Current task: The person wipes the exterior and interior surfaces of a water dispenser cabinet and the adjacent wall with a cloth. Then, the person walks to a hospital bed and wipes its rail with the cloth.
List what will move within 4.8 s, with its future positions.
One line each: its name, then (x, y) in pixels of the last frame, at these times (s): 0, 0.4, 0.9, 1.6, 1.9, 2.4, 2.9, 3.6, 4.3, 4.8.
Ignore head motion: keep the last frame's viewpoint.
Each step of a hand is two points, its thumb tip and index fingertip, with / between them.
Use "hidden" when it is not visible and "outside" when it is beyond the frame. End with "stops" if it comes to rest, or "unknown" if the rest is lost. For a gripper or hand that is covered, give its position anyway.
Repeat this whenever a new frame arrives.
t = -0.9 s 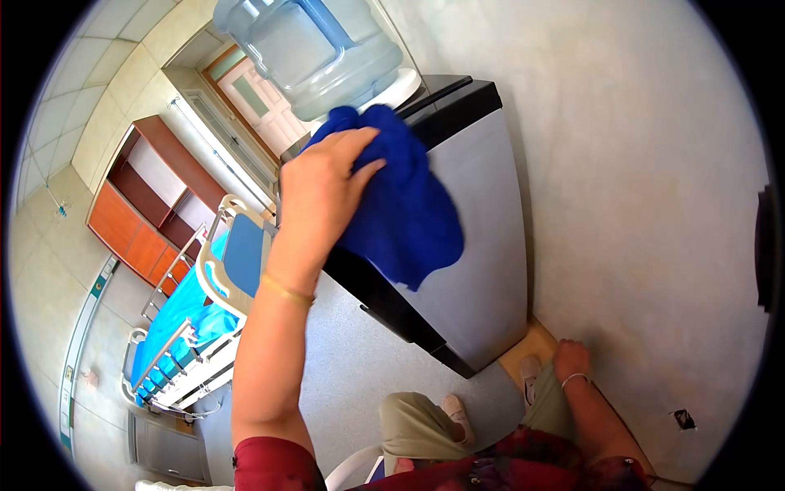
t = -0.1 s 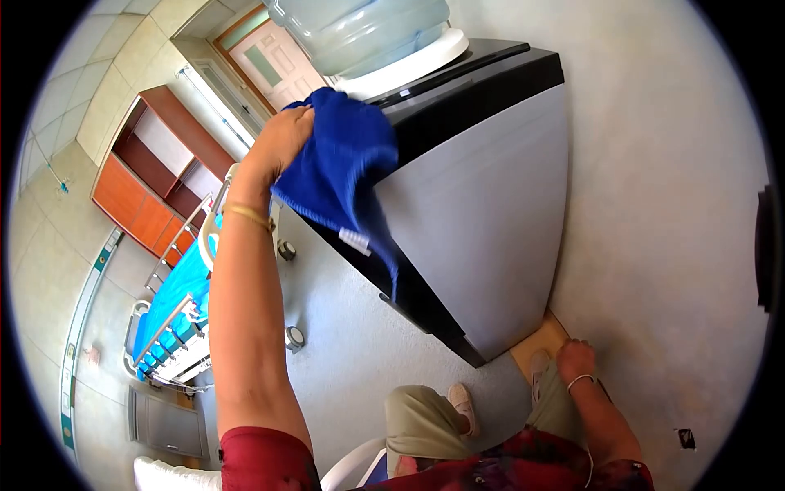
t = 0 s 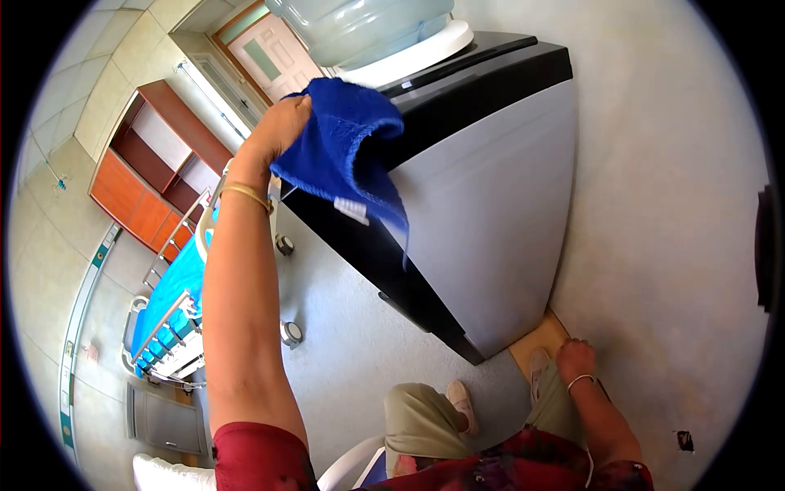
blue cloth: (340, 145) (317, 120) (306, 116) (302, 118) (314, 153) (307, 357) (316, 474) (321, 472) (254, 140) (313, 81)
left hand: (310, 96)/(311, 109) (322, 109)/(322, 102) (321, 109)/(323, 107) (312, 91)/(316, 93) (302, 109)/(314, 107) (269, 344)/(259, 328) (310, 483)/(306, 478) (309, 479)/(309, 478) (270, 150)/(259, 133) (336, 83)/(343, 69)
right hand: (564, 349)/(568, 350) (565, 348)/(572, 349) (569, 346)/(574, 348) (567, 345)/(574, 347) (562, 347)/(567, 350) (543, 352)/(550, 351) (504, 371)/(511, 371) (512, 389)/(515, 389) (583, 368)/(576, 362) (582, 356)/(578, 359)

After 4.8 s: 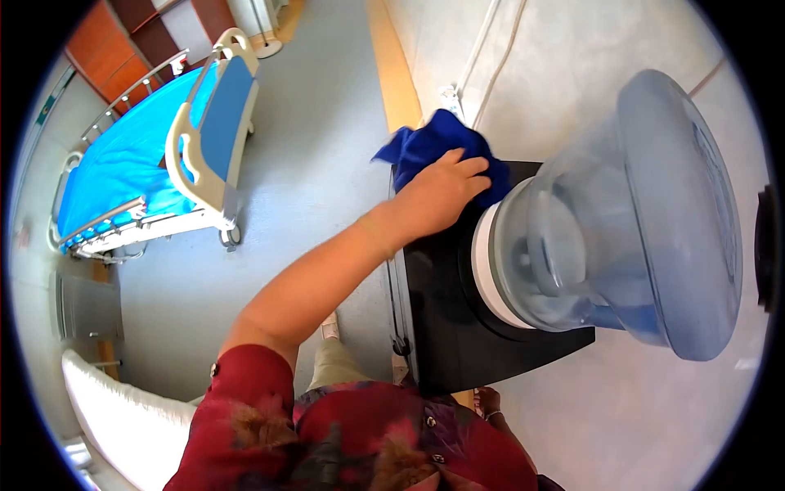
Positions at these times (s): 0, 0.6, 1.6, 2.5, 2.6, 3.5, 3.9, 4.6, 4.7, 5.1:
blue cloth: (442, 150) (547, 164) (167, 227) (169, 130) (170, 130) (174, 193) (165, 238) (155, 231) (162, 228) (186, 247)
left hand: (468, 194)/(485, 184) (524, 176)/(541, 177) (159, 230)/(160, 219) (150, 133)/(155, 132) (158, 145)/(160, 145) (219, 374)/(222, 375) (228, 375)/(232, 376) (208, 332)/(214, 333) (207, 338)/(213, 339) (199, 351)/(205, 353)
right hand: (477, 388)/(473, 387) (408, 399)/(408, 395) (320, 250)/(322, 250) (181, 117)/(187, 120) (172, 119)/(180, 111) (173, 195)/(170, 188) (166, 230)/(159, 238) (161, 233)/(159, 235) (168, 231)/(166, 234) (185, 240)/(182, 244)

